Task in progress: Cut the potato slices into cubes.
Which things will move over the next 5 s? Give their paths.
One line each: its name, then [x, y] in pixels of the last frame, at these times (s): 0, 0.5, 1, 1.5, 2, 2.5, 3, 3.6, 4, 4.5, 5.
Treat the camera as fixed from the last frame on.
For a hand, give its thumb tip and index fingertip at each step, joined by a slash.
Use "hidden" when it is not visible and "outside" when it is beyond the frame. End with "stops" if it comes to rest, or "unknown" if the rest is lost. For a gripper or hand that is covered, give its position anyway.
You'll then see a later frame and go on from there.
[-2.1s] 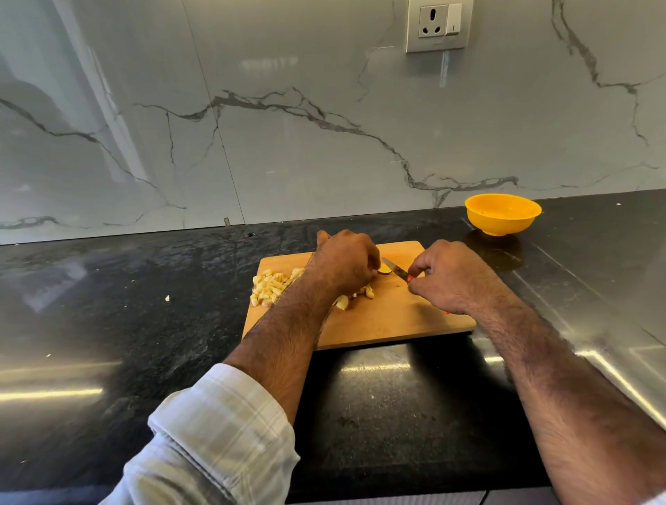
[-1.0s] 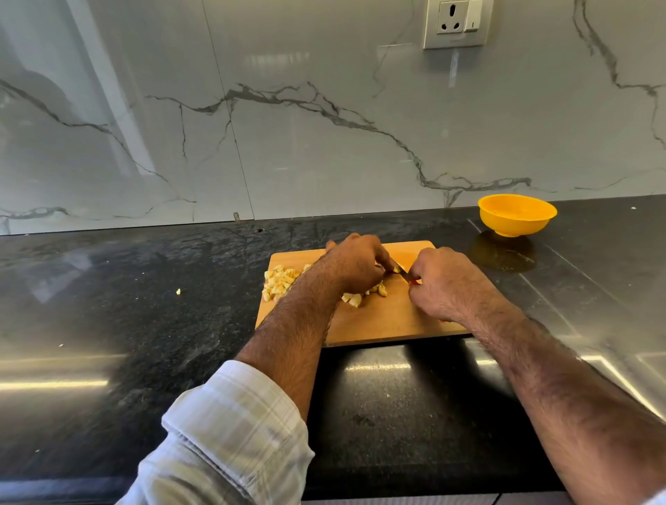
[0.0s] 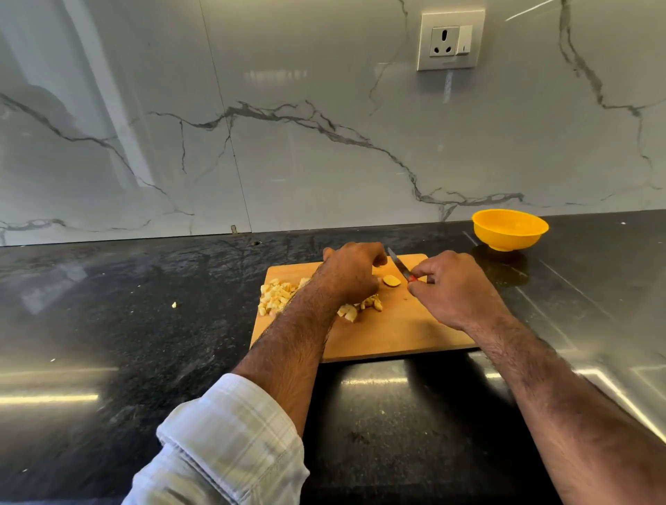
red-handled knife: [411, 278] [419, 280] [410, 292] [410, 293] [408, 295] [420, 287] [395, 299] [457, 273] [463, 272] [429, 292] [426, 289]
potato slice: [391, 280] [395, 283] [393, 284] [395, 284] [395, 283] [395, 283] [366, 289] hidden hidden hidden hidden
potato slice: [423, 279] [423, 279] [423, 279] [423, 279] [423, 279] [423, 279] [423, 279] [423, 279] [445, 278] [412, 280] [410, 280]
left hand: [379, 280]/[384, 262] [396, 283]/[401, 260] [388, 281]/[387, 277] [392, 282]/[387, 280] [384, 285]/[386, 284] [372, 267]/[376, 265] [357, 249]/[358, 252] [432, 284]/[426, 271] [435, 274]/[439, 274] [403, 279]/[405, 272] [400, 282]/[404, 279]
right hand: [409, 281]/[409, 272] [418, 284]/[421, 281] [408, 296]/[408, 285] [407, 301]/[409, 289] [405, 302]/[405, 291] [415, 288]/[418, 280] [394, 301]/[390, 289] [461, 270]/[458, 278] [469, 272]/[468, 283] [427, 296]/[430, 289] [425, 295]/[426, 284]

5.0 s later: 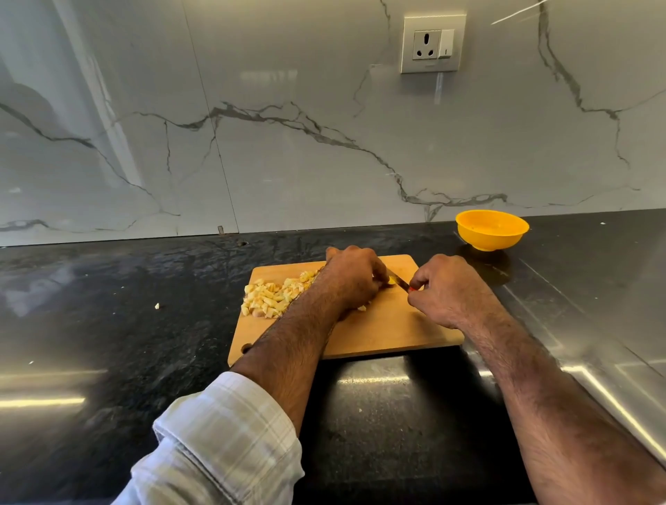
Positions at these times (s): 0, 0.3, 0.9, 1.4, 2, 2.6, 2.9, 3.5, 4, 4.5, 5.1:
red-handled knife: [408, 288] [403, 291] [399, 288] [397, 291] [415, 287] [398, 292] [395, 295] [394, 299] [402, 290] [399, 295] [406, 293]
potato slice: [390, 280] [391, 281] [387, 284] [388, 286] [387, 286] [384, 289] [385, 288] [382, 289] [381, 287] [382, 288] [367, 299]
left hand: [383, 281]/[387, 278] [382, 283]/[389, 282] [381, 284]/[387, 282] [380, 284]/[387, 282] [384, 283]/[387, 272] [382, 286]/[381, 283] [383, 285]/[382, 282] [382, 286]/[383, 284] [383, 285]/[380, 284] [382, 285]/[381, 284] [369, 273]/[368, 272]
right hand: [407, 295]/[408, 284] [401, 301]/[405, 292] [392, 297]/[399, 287] [395, 297]/[398, 289] [413, 289]/[415, 286] [395, 295]/[398, 294] [390, 301]/[397, 290] [394, 305]/[395, 296] [401, 294]/[401, 288] [402, 300]/[401, 295] [401, 296]/[405, 288]

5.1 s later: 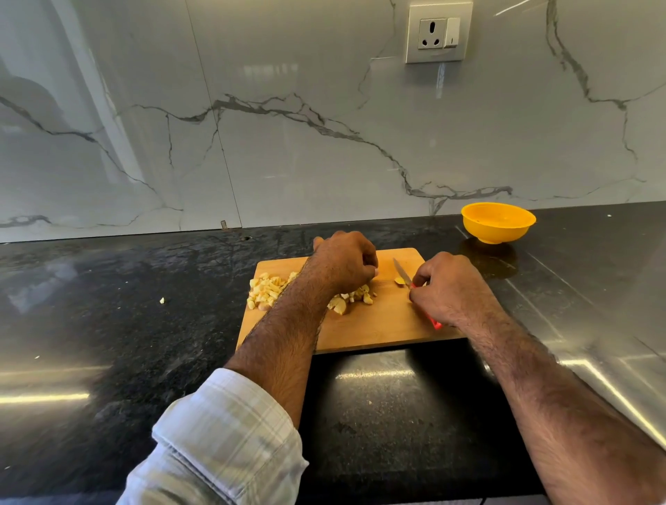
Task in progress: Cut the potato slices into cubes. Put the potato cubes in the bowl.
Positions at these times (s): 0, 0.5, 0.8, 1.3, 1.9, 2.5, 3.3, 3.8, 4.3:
red-handled knife: [412, 286] [407, 288] [403, 281] [418, 284] [564, 314] [580, 328] [588, 340] stops
yellow plastic bowl: [497, 222] [497, 222] [497, 222] [497, 222] [497, 222] [497, 222] [497, 222] [498, 219] [505, 261]
left hand: [375, 266]/[374, 265] [365, 256]/[362, 257] [364, 252]/[359, 254] [372, 267]/[368, 258] [495, 310]/[487, 299] [521, 321]/[509, 308] [469, 232]/[467, 231] [468, 225]/[465, 222] [465, 255]/[462, 250]
right hand: [408, 289]/[411, 281] [404, 292]/[407, 284] [399, 284]/[403, 276] [417, 288]/[423, 285] [577, 318]/[567, 316] [600, 339]/[613, 344] [528, 239]/[535, 250] [527, 225]/[535, 228] [547, 269]/[552, 265]

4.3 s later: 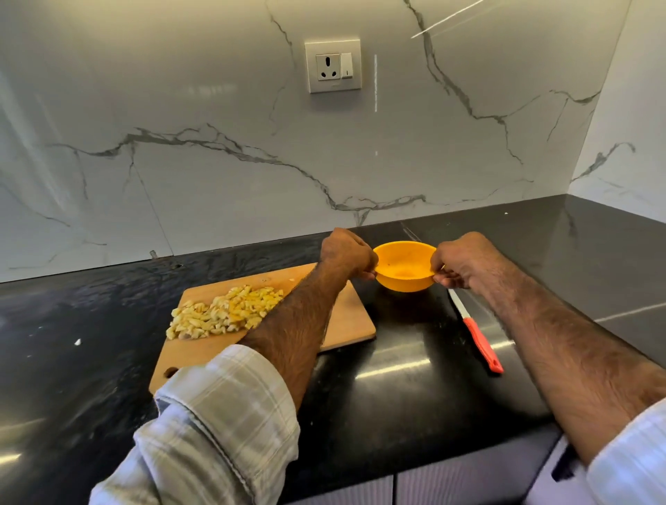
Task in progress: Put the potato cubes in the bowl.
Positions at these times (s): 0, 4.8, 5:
yellow plastic bowl: [405, 266] [363, 316] [324, 322]
wooden cutting board: [261, 321] [294, 246] [284, 250]
pile of potato cubes: [227, 312] [260, 239] [250, 244]
left hand: [373, 264]/[371, 259] [190, 247]/[207, 252] [178, 252]/[199, 254]
right hand: [438, 269]/[443, 265] [383, 279]/[400, 286] [351, 284]/[365, 287]

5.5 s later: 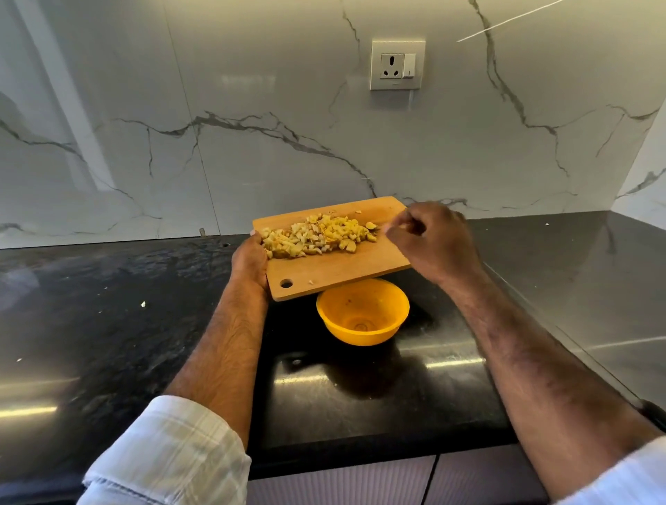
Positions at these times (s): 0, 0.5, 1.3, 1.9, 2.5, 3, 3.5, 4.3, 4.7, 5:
wooden cutting board: [343, 245] [358, 248] [351, 253] [353, 255] [354, 255] [355, 255] [356, 254] [357, 254] [351, 251] [356, 253]
pile of potato cubes: [317, 235] [310, 239] [311, 245] [312, 247] [315, 249] [319, 252] [318, 252] [316, 247] stops
right hand: [384, 225]/[396, 228] [319, 252]/[324, 215] [326, 269]/[332, 238] [326, 271]/[334, 249] [326, 282]/[334, 261] [372, 255]/[368, 253] [360, 265]/[358, 265] [335, 281]/[344, 269] [334, 284]/[342, 282] [317, 272]/[327, 219]

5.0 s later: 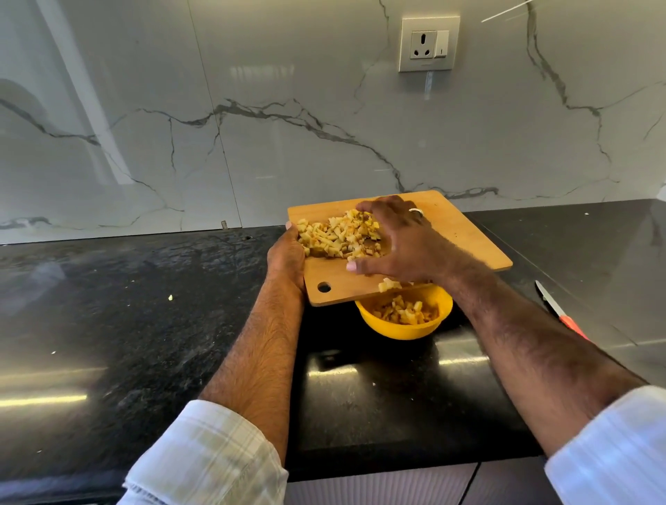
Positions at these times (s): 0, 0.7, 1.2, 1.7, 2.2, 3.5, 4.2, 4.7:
pile of potato cubes: [341, 235] [337, 237] [343, 241] [337, 240] [335, 238] [336, 238] [325, 237] [402, 304]
right hand: [350, 265]/[359, 209] [350, 252]/[351, 232] [371, 265]/[370, 254] [377, 281]/[375, 273] [377, 259]/[375, 242] [355, 252]/[356, 244] [377, 278]/[378, 275] [408, 251]/[399, 250]

